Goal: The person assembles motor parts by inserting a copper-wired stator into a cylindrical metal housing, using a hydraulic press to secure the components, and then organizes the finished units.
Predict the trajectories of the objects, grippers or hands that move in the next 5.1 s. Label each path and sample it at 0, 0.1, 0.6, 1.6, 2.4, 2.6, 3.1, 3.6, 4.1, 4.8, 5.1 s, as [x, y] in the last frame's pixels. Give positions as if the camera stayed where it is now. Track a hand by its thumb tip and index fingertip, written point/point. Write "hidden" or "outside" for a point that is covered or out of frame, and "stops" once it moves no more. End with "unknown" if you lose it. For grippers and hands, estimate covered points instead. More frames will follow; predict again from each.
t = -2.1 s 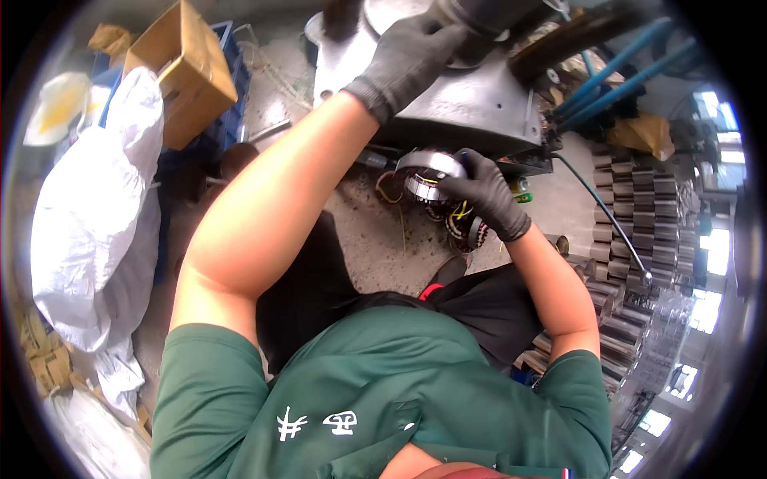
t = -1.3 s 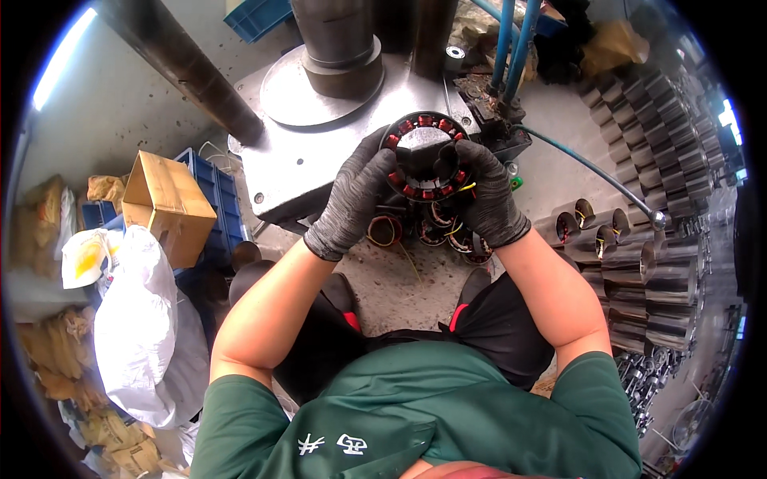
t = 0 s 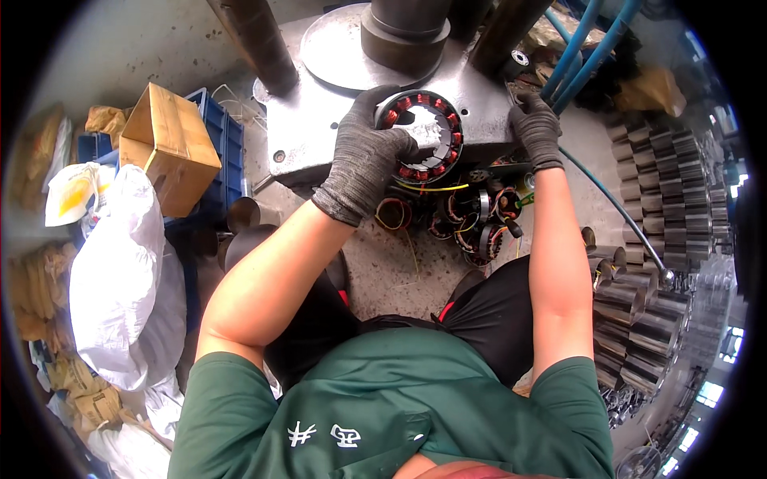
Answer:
ring stator with copper coils: [419, 137] [416, 138] [417, 146] [430, 167] [427, 168] [426, 168] [427, 181] [428, 182] [430, 152] [424, 141] [422, 138]
thin metal rod tool: hidden hidden [565, 148] [534, 162] [529, 162] [521, 159] [521, 184] [520, 188] [530, 200] [518, 188] [513, 190]
left hand: [407, 141]/[399, 93] [403, 143]/[395, 94] [403, 150]/[405, 100] [408, 166]/[427, 115] unknown
right hand: [512, 106]/[519, 92] [517, 113]/[519, 102] [544, 144]/[529, 123] [549, 153]/[524, 149] [538, 153]/[516, 152] [532, 149]/[509, 150] [497, 174]/[480, 174] [506, 177]/[488, 175] [512, 186]/[506, 174] [509, 180]/[492, 169] [508, 181]/[489, 168]

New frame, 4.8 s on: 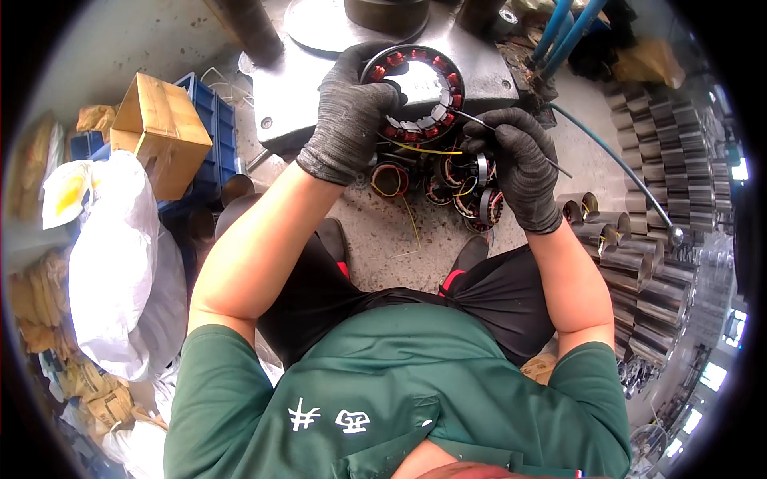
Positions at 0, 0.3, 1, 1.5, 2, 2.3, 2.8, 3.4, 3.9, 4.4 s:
ring stator with copper coils: [412, 95] [410, 92] [415, 93] [425, 96] [426, 98] [434, 102] [410, 97] [415, 100] [413, 104] [407, 95]
thin metal rod tool: [513, 138] [508, 139] [524, 152] [521, 146] [514, 158] [497, 161] [506, 146] [514, 153] [510, 144] [523, 147]
left hand: [395, 94]/[391, 49] [391, 95]/[391, 51] [395, 99]/[393, 51] [405, 102]/[402, 50] [417, 106]/[405, 56] [426, 115]/[415, 61] [394, 96]/[391, 58] [391, 100]/[395, 56] [391, 104]/[401, 63] [385, 101]/[390, 61]
right hand: [503, 129]/[485, 119] [502, 130]/[481, 118] [512, 140]/[496, 131] [505, 133]/[489, 124] [487, 139]/[476, 127] [470, 139]/[463, 133] [487, 132]/[474, 125] [497, 137]/[481, 129] [504, 136]/[482, 124] [514, 133]/[497, 124]

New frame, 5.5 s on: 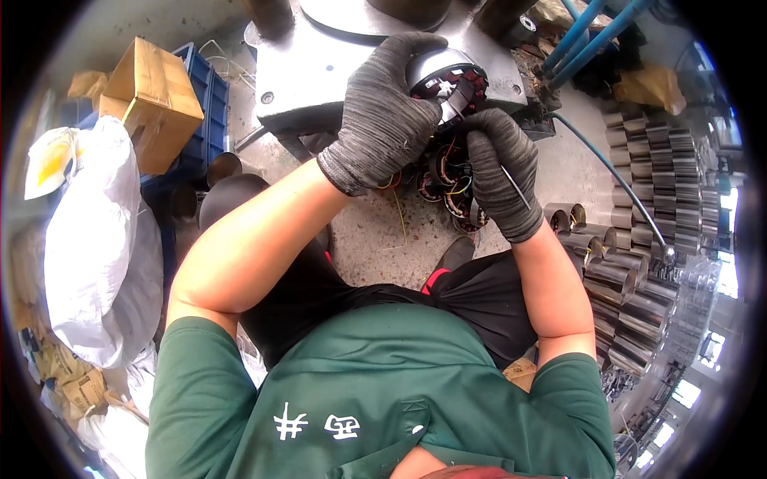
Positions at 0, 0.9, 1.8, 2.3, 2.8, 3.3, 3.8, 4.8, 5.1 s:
ring stator with copper coils: [447, 90] [438, 91] [421, 80] [422, 88] [408, 79] [430, 93] [417, 82] [417, 75] [420, 81]
thin metal rod tool: [491, 154] [476, 148] [502, 159] [459, 163] [506, 169] [479, 163] [527, 156] [481, 169] [469, 169]
left hand: [432, 98]/[437, 42] [418, 99]/[425, 46] [403, 86]/[399, 36] [406, 94]/[411, 43] [390, 78]/[393, 34] [414, 98]/[414, 45] [403, 83]/[397, 35] [400, 82]/[391, 31] [414, 95]/[397, 38]
right hand: [470, 132]/[462, 125] [461, 129]/[457, 119] [477, 137]/[468, 133] [446, 147]/[442, 130] [483, 153]/[478, 143] [465, 148]/[462, 133] [504, 137]/[495, 128] [459, 153]/[459, 138] [452, 151]/[449, 130]

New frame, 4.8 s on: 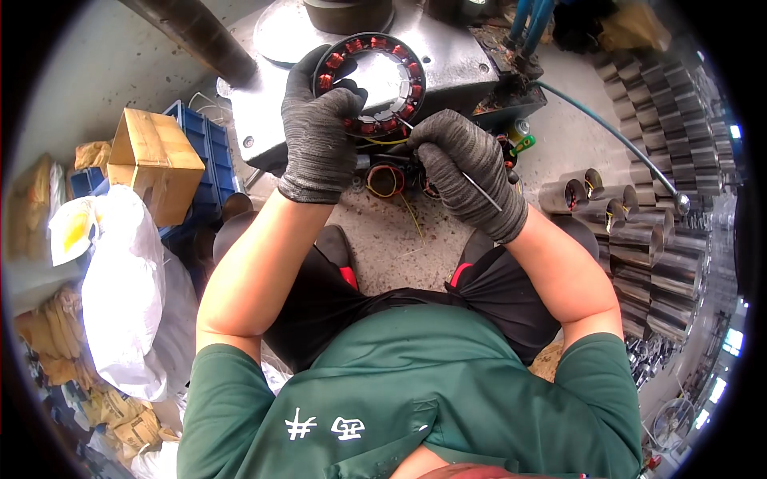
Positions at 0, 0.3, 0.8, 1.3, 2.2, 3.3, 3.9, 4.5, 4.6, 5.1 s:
ring stator with copper coils: [369, 86] [371, 92] [371, 83] [366, 85] [368, 85] [365, 83] [348, 72] stops
thin metal rod tool: [451, 162] [440, 164] [472, 154] [453, 164] [465, 161] [493, 81] [452, 122] [466, 107] [469, 106] [462, 116]
left hand: [354, 99]/[335, 53] [367, 108]/[339, 58] [358, 102]/[335, 53] [351, 102]/[332, 54] [360, 104]/[334, 54] [359, 106]/[365, 93] [344, 94]/[346, 79] [344, 100]/[351, 83] [345, 100]/[355, 86] [344, 97]/[345, 80]
right hand: [425, 151]/[420, 137] [419, 151]/[410, 132] [446, 145]/[439, 141] [434, 151]/[426, 141] [447, 155]/[441, 147] [507, 78]/[480, 68] [441, 117]/[423, 113] [466, 100]/[439, 98] [471, 96]/[444, 95] [454, 110]/[430, 108]

